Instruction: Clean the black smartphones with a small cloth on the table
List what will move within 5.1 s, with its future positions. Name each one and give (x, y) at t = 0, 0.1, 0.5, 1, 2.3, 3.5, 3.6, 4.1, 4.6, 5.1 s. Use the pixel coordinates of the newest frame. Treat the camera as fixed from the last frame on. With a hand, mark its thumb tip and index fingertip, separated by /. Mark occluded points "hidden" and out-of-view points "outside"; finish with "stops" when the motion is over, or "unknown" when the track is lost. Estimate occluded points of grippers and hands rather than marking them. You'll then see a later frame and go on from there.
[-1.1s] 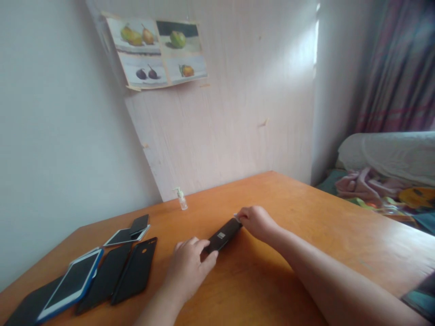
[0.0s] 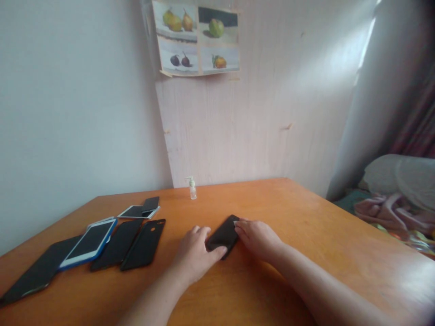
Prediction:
small white cloth: (237, 224) (236, 221) (230, 228) (232, 221) (218, 229) (228, 226) (215, 245) (222, 248) (222, 242) (226, 231)
left hand: (221, 248)/(213, 234) (223, 259)/(214, 233) (221, 256)/(214, 232) (223, 259)/(214, 229) (223, 257)/(210, 219) (224, 257)/(210, 220) (223, 255)/(210, 220) (225, 256)/(211, 222) stops
right hand: (238, 228)/(237, 230) (235, 231)/(235, 226) (233, 240)/(227, 235) (233, 231)/(228, 225) (225, 238)/(215, 230) (233, 241)/(226, 229) (228, 258)/(216, 249) (235, 262)/(222, 255) (231, 251)/(222, 249) (232, 240)/(224, 234)

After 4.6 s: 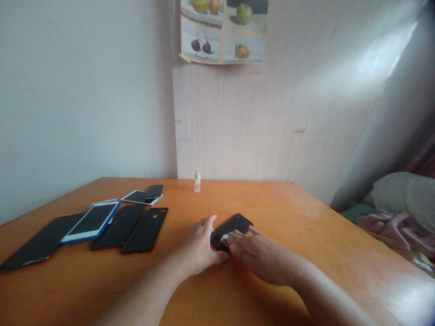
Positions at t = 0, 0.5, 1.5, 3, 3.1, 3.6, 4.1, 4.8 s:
black smartphone: (231, 232) (230, 232) (227, 234) (230, 233) (230, 233) (231, 234) (233, 231) (254, 207)
small white cloth: (226, 238) (230, 227) (231, 217) (248, 220) (241, 225) (237, 229) (260, 207) (271, 197)
left hand: (225, 254)/(216, 218) (224, 255)/(217, 217) (224, 255)/(215, 214) (224, 254)/(217, 217) (225, 255)/(216, 218) (225, 258)/(218, 219) (221, 250)/(215, 216) (255, 220)/(241, 202)
right hand: (235, 249)/(224, 245) (235, 237)/(227, 230) (233, 227)/(227, 220) (252, 233)/(244, 223) (244, 241)/(236, 229) (241, 242)/(234, 237) (262, 207)/(260, 213) (274, 198)/(268, 196)

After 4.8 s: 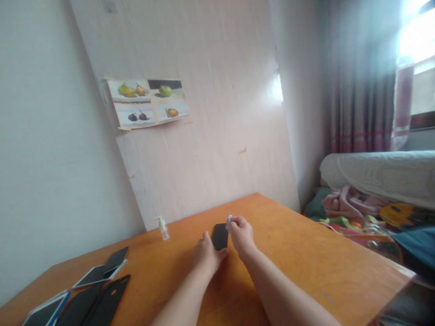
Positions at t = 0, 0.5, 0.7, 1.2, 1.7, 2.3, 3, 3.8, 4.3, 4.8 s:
small white cloth: (229, 222) (221, 234) (219, 236) (221, 237) (224, 229) (222, 316) outside hidden hidden outside
black phone case: (109, 302) (109, 302) (109, 302) (120, 305) outside outside outside outside outside outside
left hand: (223, 251)/(208, 236) (179, 277)/(173, 273) (134, 305)/(128, 303) outside outside outside outside outside outside outside
right hand: (231, 222)/(228, 222) (224, 233)/(222, 230) (222, 236)/(221, 234) (222, 238)/(222, 235) (226, 230)/(225, 224) (223, 316)/(225, 297) outside outside outside outside

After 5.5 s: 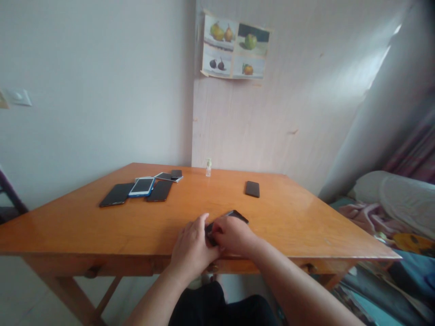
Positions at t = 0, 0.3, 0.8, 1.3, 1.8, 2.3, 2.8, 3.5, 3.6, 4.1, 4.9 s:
small white cloth: (222, 223) (222, 224) (220, 233) (229, 228) (231, 223) (233, 219) (234, 215) (215, 229) (232, 217) (238, 218) (226, 228)
right hand: (220, 234)/(218, 235) (229, 225)/(227, 226) (229, 235)/(226, 235) (237, 230)/(236, 234) (218, 235)/(213, 239) (217, 223)/(216, 225) (236, 213)/(237, 215) (222, 226)/(222, 227) (234, 215)/(235, 218) (242, 220)/(239, 221) (234, 227)/(233, 228)

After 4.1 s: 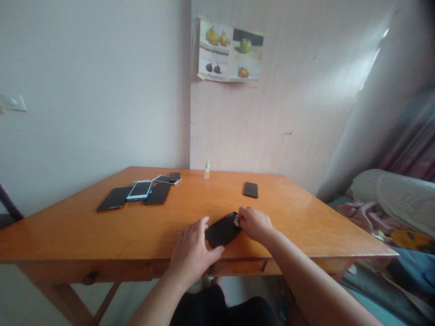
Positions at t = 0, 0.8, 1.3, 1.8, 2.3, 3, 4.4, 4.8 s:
small white cloth: (237, 220) (225, 230) (248, 217) (260, 224) (252, 227) (247, 232) (244, 222) (247, 218)
black phone case: (224, 230) (222, 230) (225, 222) (241, 245) (248, 283) (238, 274) (232, 253) (234, 249)
left hand: (217, 247)/(209, 221) (215, 248)/(209, 222) (218, 243)/(206, 218) (243, 251)/(227, 221) (245, 239)/(241, 250) (240, 234)/(235, 245) (233, 226)/(229, 228) (233, 225)/(230, 226)
right hand: (241, 222)/(238, 222) (233, 229)/(232, 230) (256, 216)/(250, 214) (262, 219)/(259, 226) (255, 233)/(250, 235) (252, 234)/(249, 236) (242, 232)/(242, 242) (245, 224)/(246, 234)

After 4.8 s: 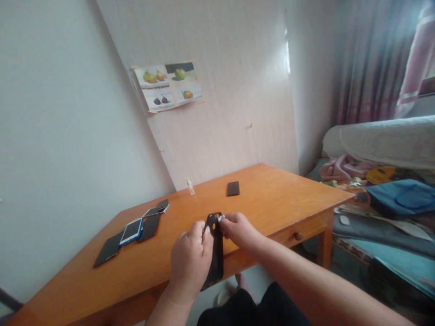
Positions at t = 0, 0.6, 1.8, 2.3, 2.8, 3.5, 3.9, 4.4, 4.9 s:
small white cloth: (221, 219) (216, 225) (212, 223) (213, 232) (205, 218) (197, 200) (208, 200) (208, 202) (212, 197)
black phone case: (212, 251) (207, 246) (210, 246) (209, 246) (198, 214) (185, 198) (199, 204) (193, 205) (206, 208)
left hand: (206, 231)/(206, 233) (200, 229)/(200, 232) (199, 227)/(199, 233) (197, 228)/(198, 235) (189, 201)/(189, 206) (175, 194)/(177, 197) (191, 197)/(186, 188) (189, 199)/(188, 203) (204, 202)/(204, 206)
right hand: (221, 226)/(223, 233) (216, 231)/(219, 239) (216, 220)/(219, 231) (214, 231)/(215, 241) (204, 218)/(207, 228) (196, 201)/(200, 210) (211, 200)/(215, 205) (213, 201)/(216, 208) (213, 197)/(214, 202)

